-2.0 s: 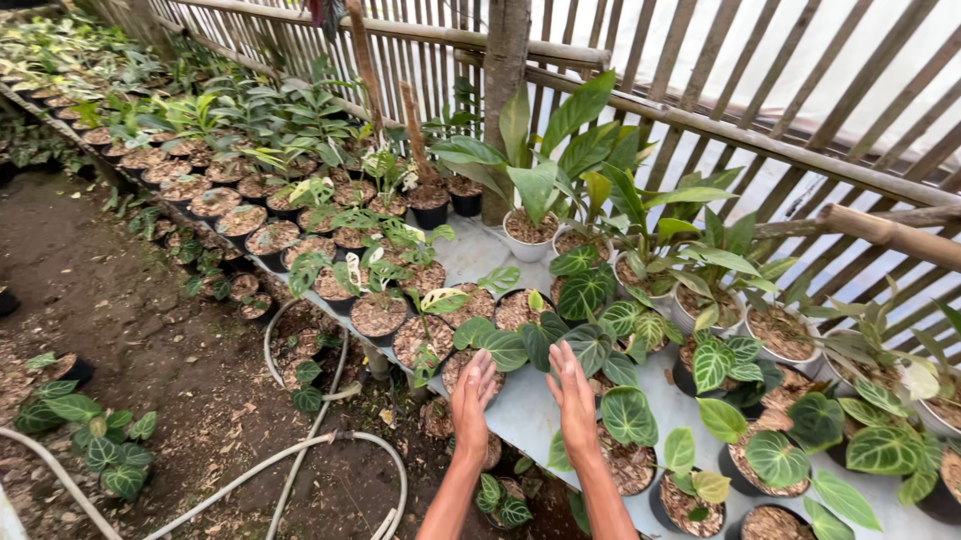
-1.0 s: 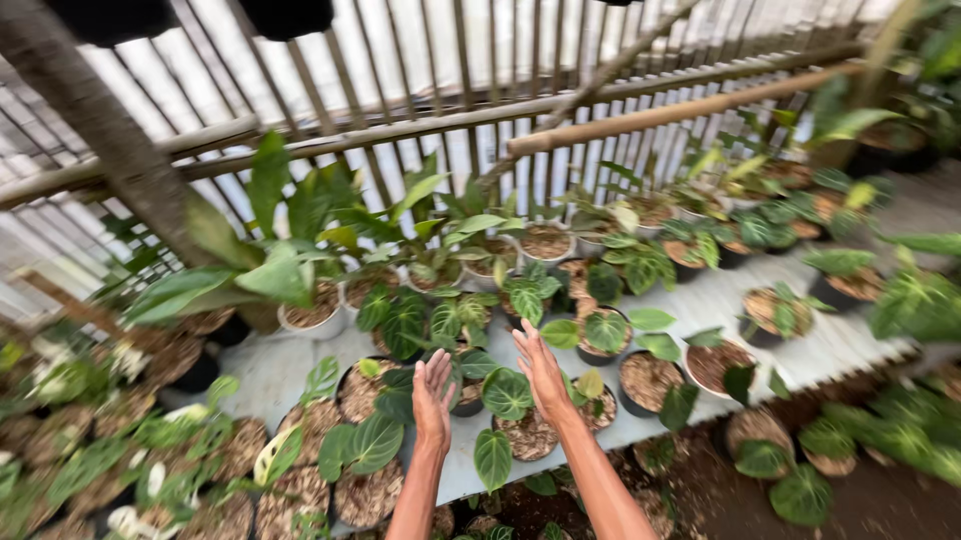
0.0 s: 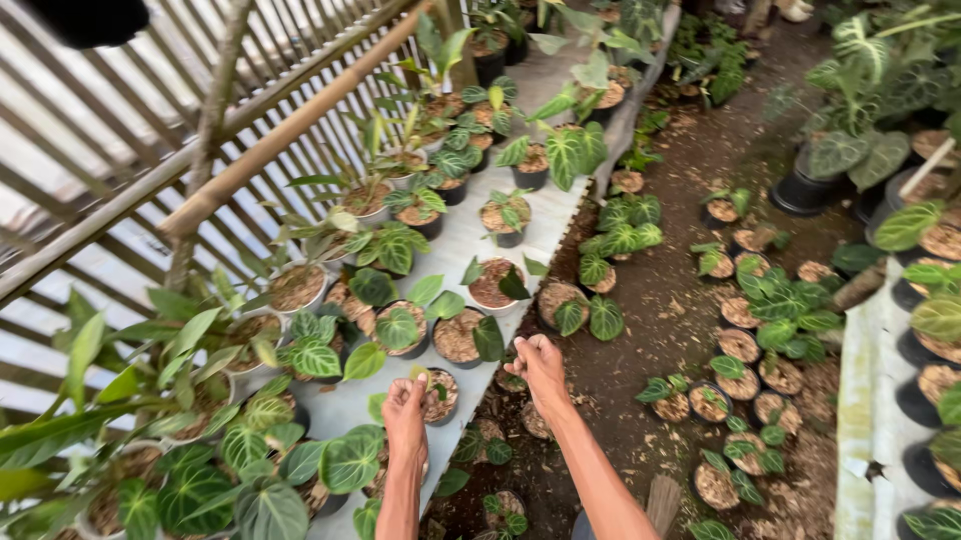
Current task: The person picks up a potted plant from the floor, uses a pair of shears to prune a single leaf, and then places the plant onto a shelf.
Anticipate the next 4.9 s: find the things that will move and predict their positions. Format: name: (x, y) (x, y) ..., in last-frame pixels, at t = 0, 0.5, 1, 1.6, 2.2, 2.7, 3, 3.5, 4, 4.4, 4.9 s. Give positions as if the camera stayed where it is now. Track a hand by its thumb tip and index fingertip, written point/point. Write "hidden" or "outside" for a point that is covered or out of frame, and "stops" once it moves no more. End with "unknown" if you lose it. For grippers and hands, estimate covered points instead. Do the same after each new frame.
left hand: (420, 378)/(414, 392) (552, 274)/(547, 266) (689, 214)/(684, 216) (677, 128)/(679, 137) (693, 65)/(699, 78) (738, 33)/(740, 47) (785, 11)/(785, 23) outside/(792, 9) outside outside outside
right hand: (519, 340)/(527, 356) (671, 253)/(656, 245) (820, 242)/(804, 238) (819, 167)/(804, 169) (809, 88)/(797, 95) (824, 44)/(813, 54) (847, 3)/(836, 12) outside outside outside outside

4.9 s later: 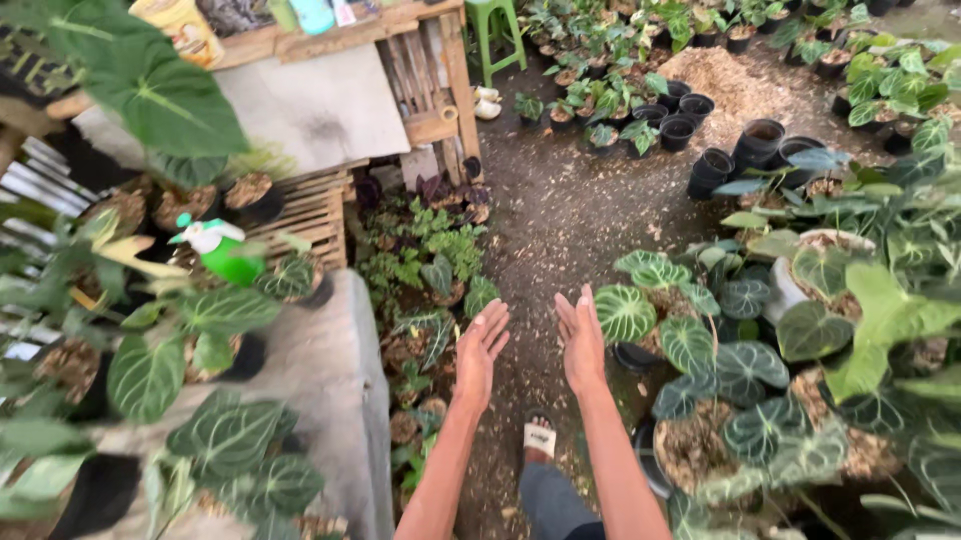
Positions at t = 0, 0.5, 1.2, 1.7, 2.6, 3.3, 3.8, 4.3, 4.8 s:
left hand: (481, 319)/(496, 301) (540, 144)/(549, 140) (578, 41)/(580, 40) outside outside outside outside outside outside
right hand: (586, 301)/(586, 289) (633, 136)/(630, 135) (656, 39)/(661, 45) outside/(714, 5) outside outside outside outside outside

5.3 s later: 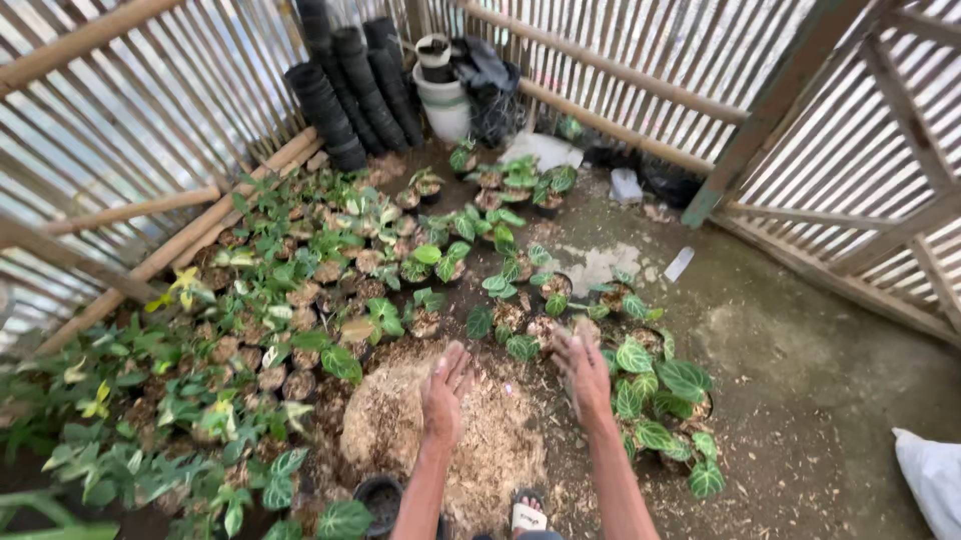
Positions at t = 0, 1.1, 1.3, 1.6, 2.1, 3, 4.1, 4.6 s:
left hand: (441, 356)/(454, 341) (305, 316)/(317, 301) (267, 312)/(287, 294) (266, 283)/(282, 267) (290, 201)/(307, 187) (310, 140)/(330, 136) (366, 172)/(380, 178) (409, 231)/(411, 231)
right hand: (579, 337)/(583, 316) (518, 231)/(521, 217) (505, 218)/(513, 205) (483, 201)/(489, 188) (461, 126)/(463, 116) (464, 89)/(466, 86) (449, 179)/(450, 177) (455, 226)/(453, 227)

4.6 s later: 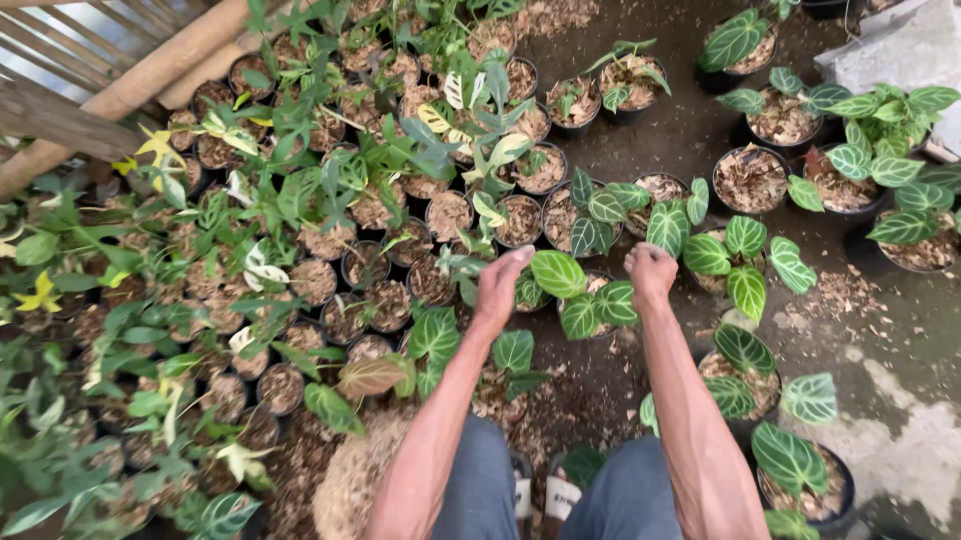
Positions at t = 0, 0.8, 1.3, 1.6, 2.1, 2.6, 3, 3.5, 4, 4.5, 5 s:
black pot with dark green white-veined leaves: (581, 219) (587, 216) (573, 213) (570, 198) (568, 191) (566, 194) (468, 175) (231, 214) outside outside hidden
left hand: (520, 257)/(529, 246) (572, 240)/(564, 215) (532, 228)/(528, 209) (553, 225)/(532, 209) (540, 216)/(523, 198) (521, 211)/(516, 194) (423, 211)/(422, 197) (153, 315)/(133, 269) outside outside unknown
right hand: (639, 243)/(634, 240) (613, 224)/(609, 224) (603, 222)/(598, 229) (602, 210)/(597, 220) (603, 205)/(602, 212) (615, 196)/(607, 181) (518, 188)/(507, 170) (330, 169)/(319, 153) outside unknown

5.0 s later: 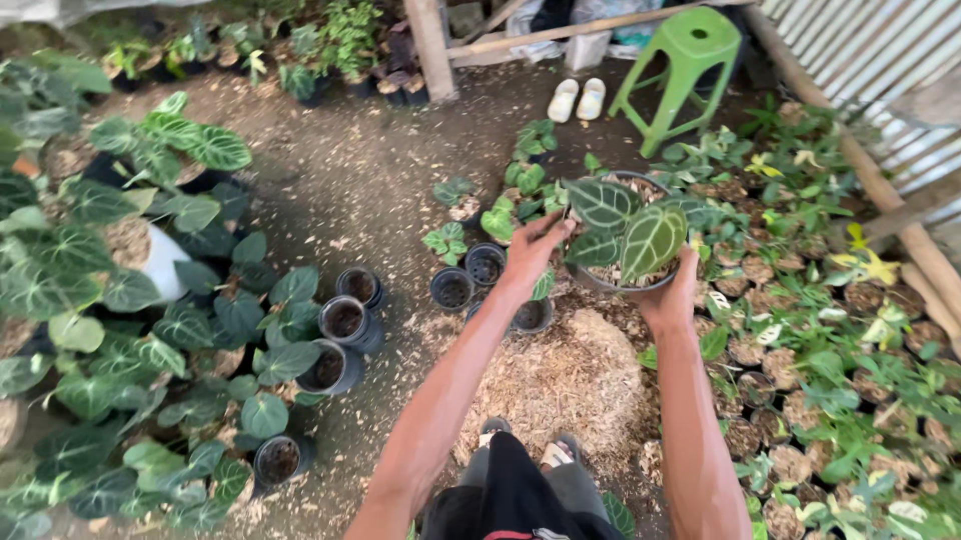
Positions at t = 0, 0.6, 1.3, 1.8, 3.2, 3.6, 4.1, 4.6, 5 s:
black pot with dark green white-veined leaves: (623, 231) (505, 188) (285, 287) (149, 310) (196, 48) outside outside outside outside
left hand: (569, 225)/(568, 211) (442, 220)/(432, 199) (238, 350)/(238, 325) (101, 370)/(117, 351) (158, 71)/(170, 78) (121, 12)/(131, 13) outside outside outside
right hand: (686, 247)/(658, 234) (569, 179)/(536, 171) (329, 254)/(312, 259) (163, 279)/(168, 272) (218, 20)/(221, 39) outside outside outside outside

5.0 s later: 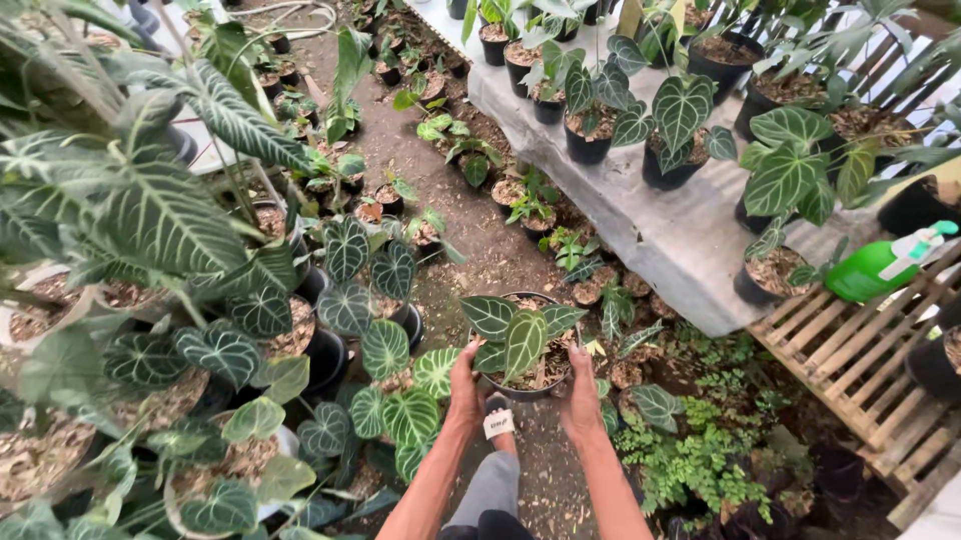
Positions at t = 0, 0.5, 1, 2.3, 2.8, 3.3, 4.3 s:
black pot with dark green white-veined leaves: (526, 345) (530, 218) (517, 150) (422, 24) outside outside outside
left hand: (471, 347)/(485, 337) (486, 217)/(498, 216) (482, 148)/(491, 151) (392, 30)/(398, 36) outside/(362, 9) outside/(339, 15) outside
right hand: (578, 354)/(571, 339) (569, 210)/(566, 214) (551, 141)/(553, 151) (445, 18)/(446, 21) outside outside outside

